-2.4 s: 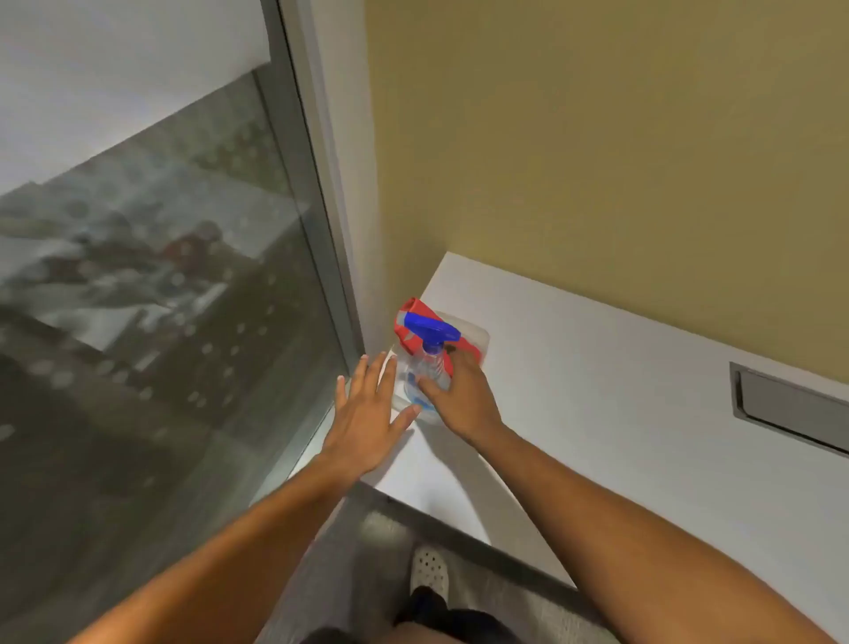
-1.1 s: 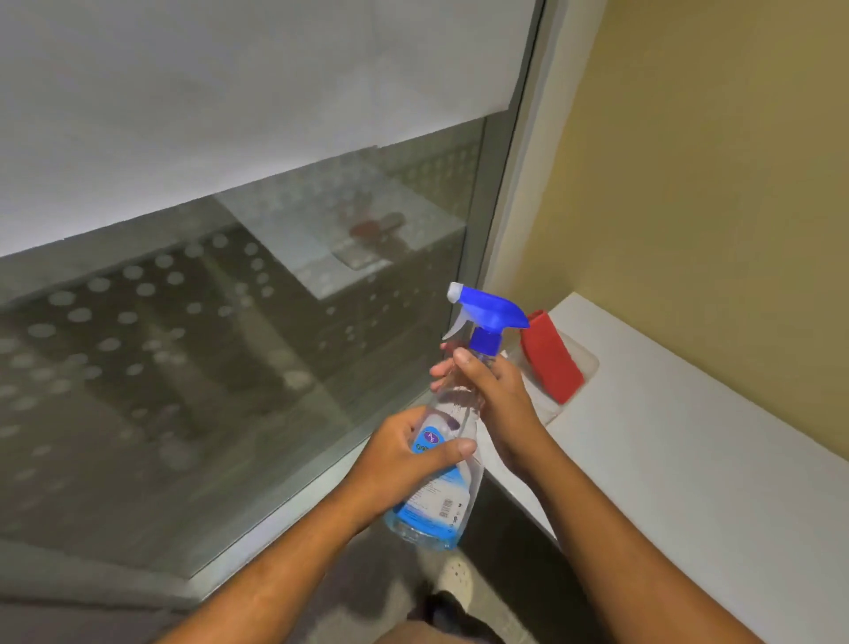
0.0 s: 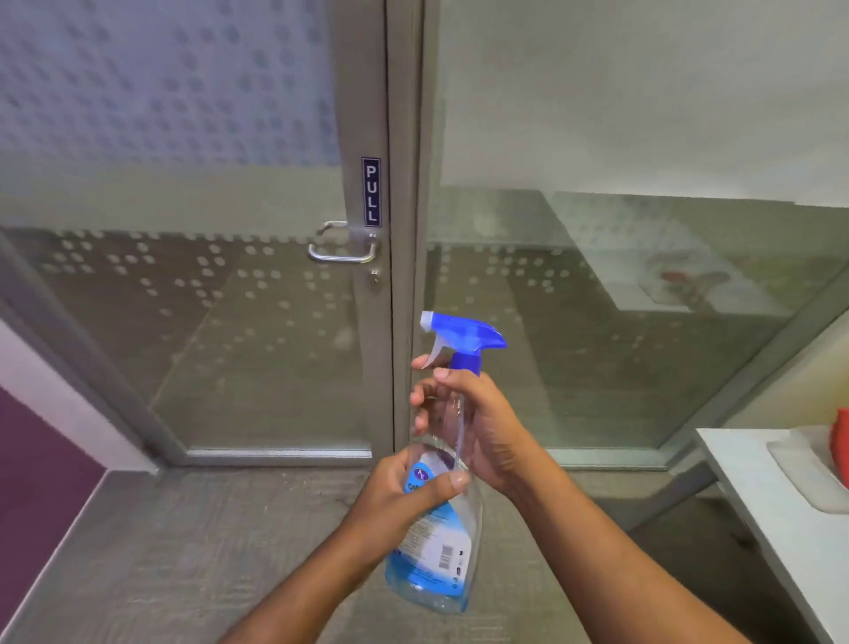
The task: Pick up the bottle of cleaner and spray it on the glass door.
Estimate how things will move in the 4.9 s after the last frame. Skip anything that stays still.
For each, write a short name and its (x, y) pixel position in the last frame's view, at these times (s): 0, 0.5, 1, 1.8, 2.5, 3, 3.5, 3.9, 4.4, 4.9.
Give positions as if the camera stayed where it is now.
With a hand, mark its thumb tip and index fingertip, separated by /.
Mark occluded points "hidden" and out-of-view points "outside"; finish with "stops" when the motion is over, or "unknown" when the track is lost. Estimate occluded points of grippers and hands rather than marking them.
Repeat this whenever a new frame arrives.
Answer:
clear spray bottle with blue nozzle: (446, 471) (102, 398) (31, 239) outside outside outside outside outside outside outside
left hand: (468, 476)/(462, 471) (115, 407)/(147, 398) (49, 251)/(86, 248) outside outside outside outside outside outside outside
right hand: (432, 373)/(414, 369) (83, 303)/(71, 301) outside outside outside outside outside outside outside outside

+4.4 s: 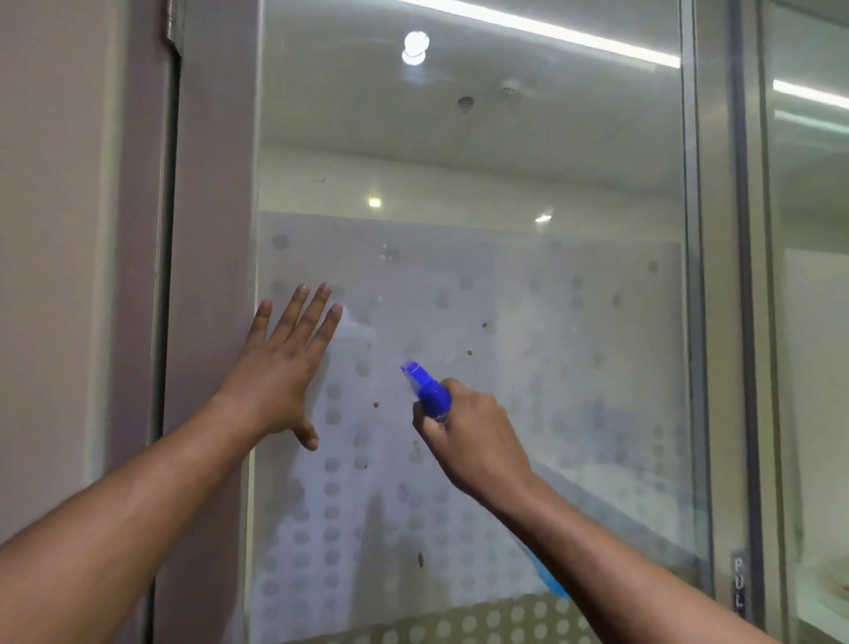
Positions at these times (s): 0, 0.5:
clear spray bottle with blue nozzle: (475, 471) (481, 546)
right hand: (423, 400)/(442, 418) (432, 466)/(450, 484)

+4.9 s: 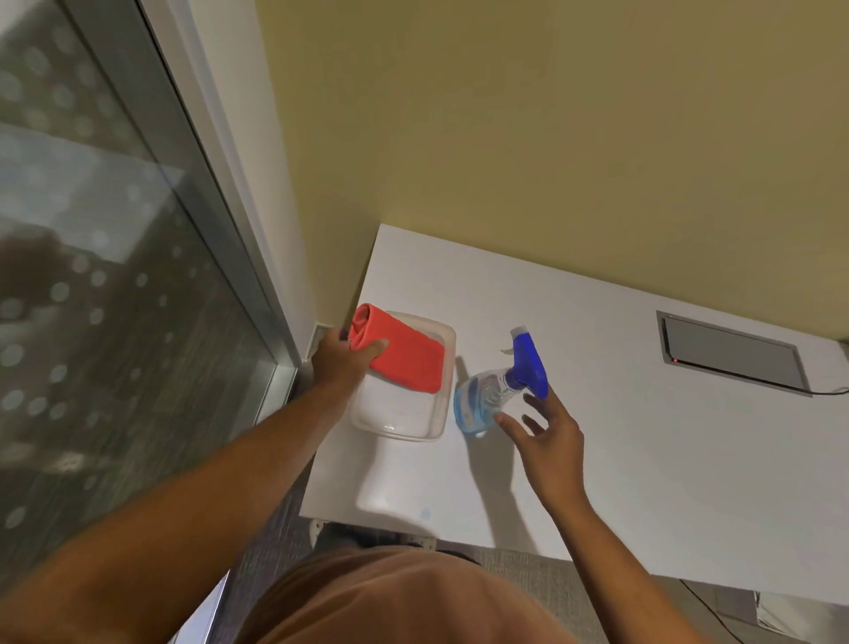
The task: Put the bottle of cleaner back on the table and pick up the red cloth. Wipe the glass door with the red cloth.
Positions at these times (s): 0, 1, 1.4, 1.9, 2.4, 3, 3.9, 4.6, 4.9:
red cloth: (398, 349) (390, 511) outside outside hidden hidden hidden hidden hidden
left hand: (386, 340)/(363, 331) (359, 602)/(337, 538) outside unknown
right hand: (498, 416)/(530, 377) (398, 527)/(382, 483) outside unknown

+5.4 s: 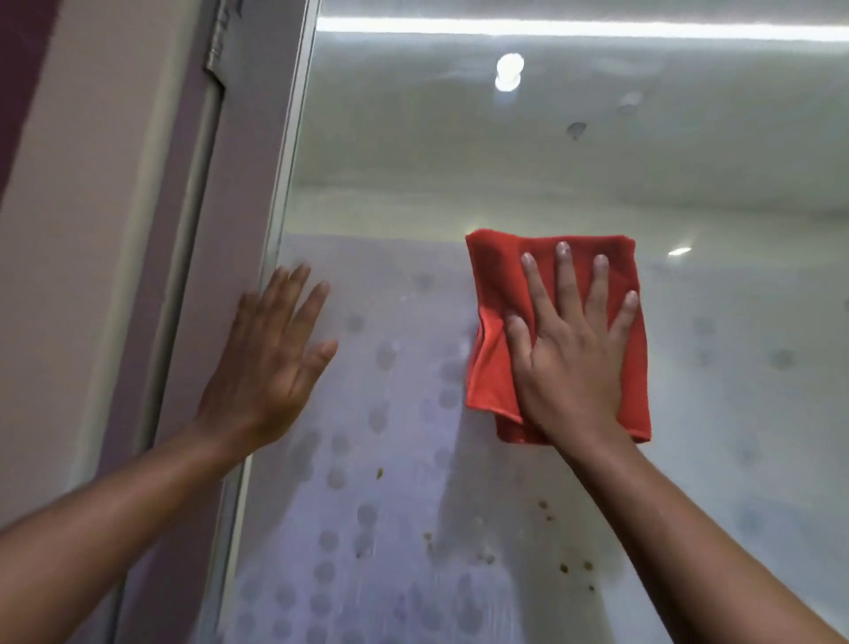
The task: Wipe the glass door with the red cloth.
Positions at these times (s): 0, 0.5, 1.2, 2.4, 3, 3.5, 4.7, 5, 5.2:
red cloth: (557, 339) (413, 507) (466, 456) (606, 555) (560, 536) (523, 521) (534, 335) (481, 322) (711, 386)
left hand: (329, 342)/(322, 286) (299, 355)/(308, 293) (323, 372)/(325, 311) (344, 388)/(353, 329) (343, 385)/(353, 327) (337, 383)/(352, 328) (333, 379)/(344, 321) (326, 377)/(314, 313) (329, 377)/(325, 314)
right hand: (512, 316)/(534, 257) (387, 502)/(357, 445) (437, 460)/(417, 406) (571, 563)/(541, 496) unknown

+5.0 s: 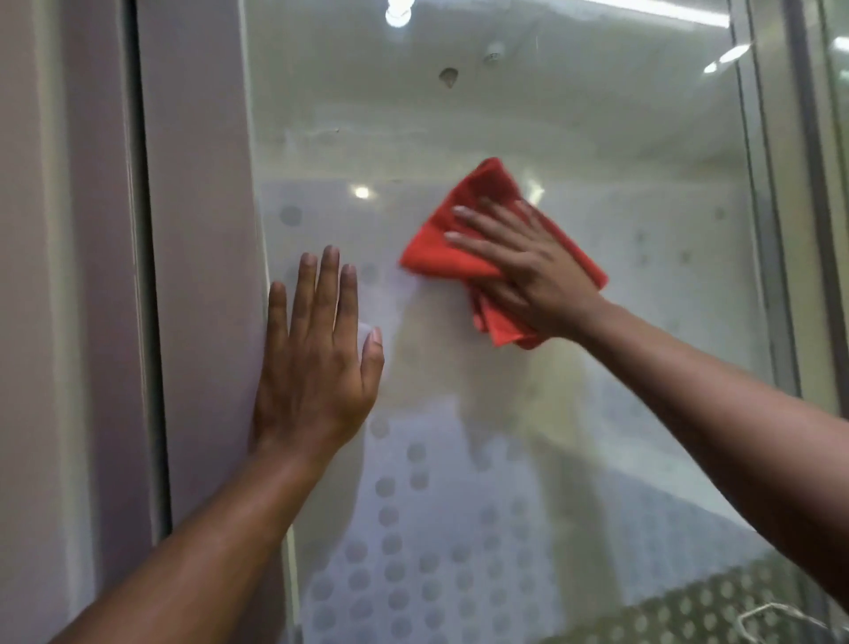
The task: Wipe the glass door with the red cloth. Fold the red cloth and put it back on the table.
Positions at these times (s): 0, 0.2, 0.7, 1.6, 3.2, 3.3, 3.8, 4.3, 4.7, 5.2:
red cloth: (501, 252) (663, 280) (619, 409) (381, 209) outside outside outside outside outside outside
left hand: (367, 328)/(338, 263) (372, 327)/(351, 264) (377, 391)/(371, 323) (304, 348)/(259, 283) outside outside outside outside outside outside
right hand: (477, 272)/(454, 228) (640, 270)/(672, 242) (600, 418)/(591, 364) (336, 222)/(338, 156) outside outside outside outside outside outside

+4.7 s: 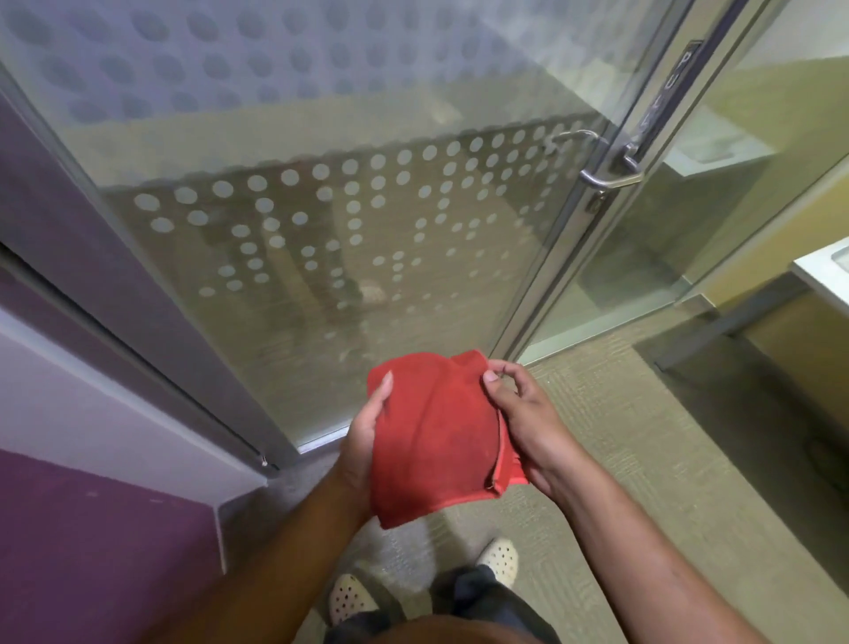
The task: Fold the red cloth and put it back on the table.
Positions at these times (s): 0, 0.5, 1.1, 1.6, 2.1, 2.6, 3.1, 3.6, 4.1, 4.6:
red cloth: (440, 436) (594, 411) (816, 385) (846, 331) outside outside outside outside outside outside
left hand: (407, 370)/(458, 388) (565, 342)/(593, 368) outside outside outside outside outside outside outside outside
right hand: (478, 379)/(479, 370) (658, 404)/(643, 378) (799, 406)/(848, 354) outside outside outside outside outside outside outside

